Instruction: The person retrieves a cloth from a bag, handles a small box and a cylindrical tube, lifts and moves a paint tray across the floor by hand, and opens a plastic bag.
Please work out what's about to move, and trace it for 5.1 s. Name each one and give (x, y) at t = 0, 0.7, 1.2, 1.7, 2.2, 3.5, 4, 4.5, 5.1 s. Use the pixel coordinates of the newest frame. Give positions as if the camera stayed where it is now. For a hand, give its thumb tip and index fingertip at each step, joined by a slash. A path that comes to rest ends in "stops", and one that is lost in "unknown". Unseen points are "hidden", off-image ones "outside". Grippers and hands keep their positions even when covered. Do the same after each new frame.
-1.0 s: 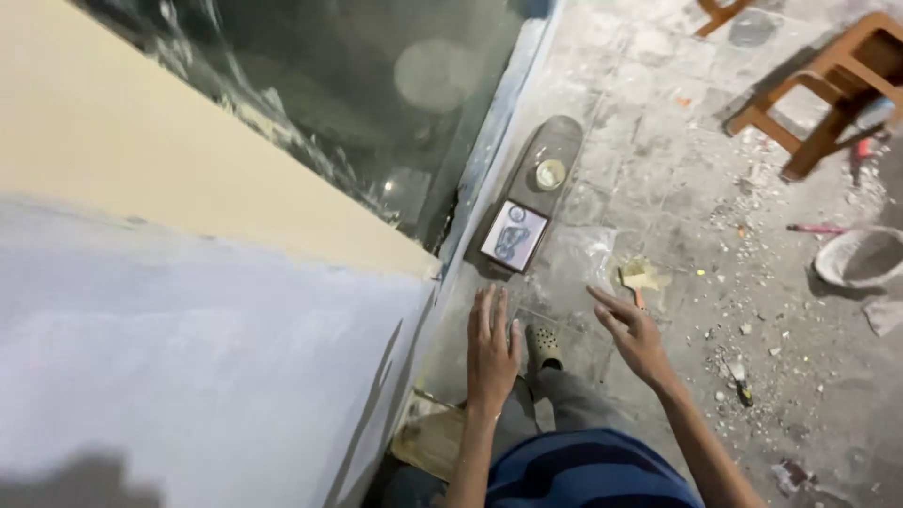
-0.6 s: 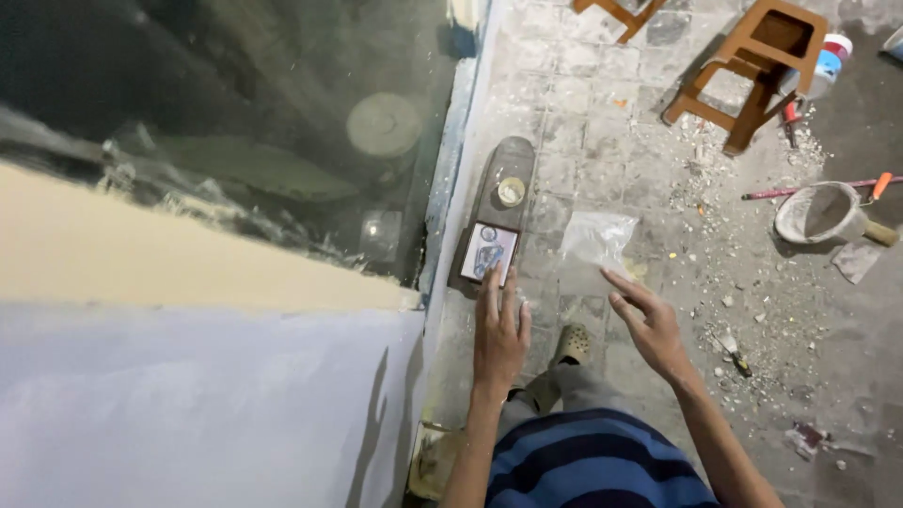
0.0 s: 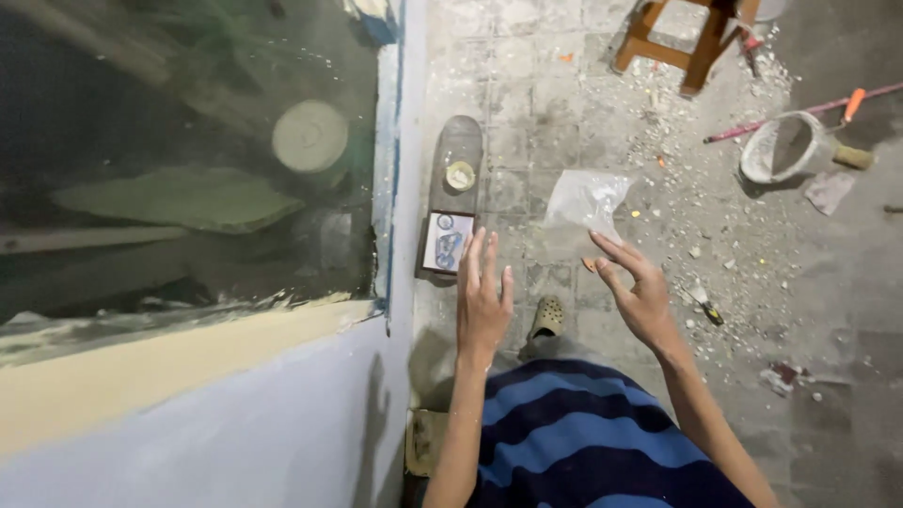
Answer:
clear plastic bag: (586, 205) (639, 71) outside outside outside outside outside outside outside
left hand: (505, 268)/(492, 232) (549, 121)/(544, 81) outside outside outside outside outside outside outside
right hand: (598, 264)/(596, 235) (644, 126)/(651, 100) outside outside outside outside outside outside outside

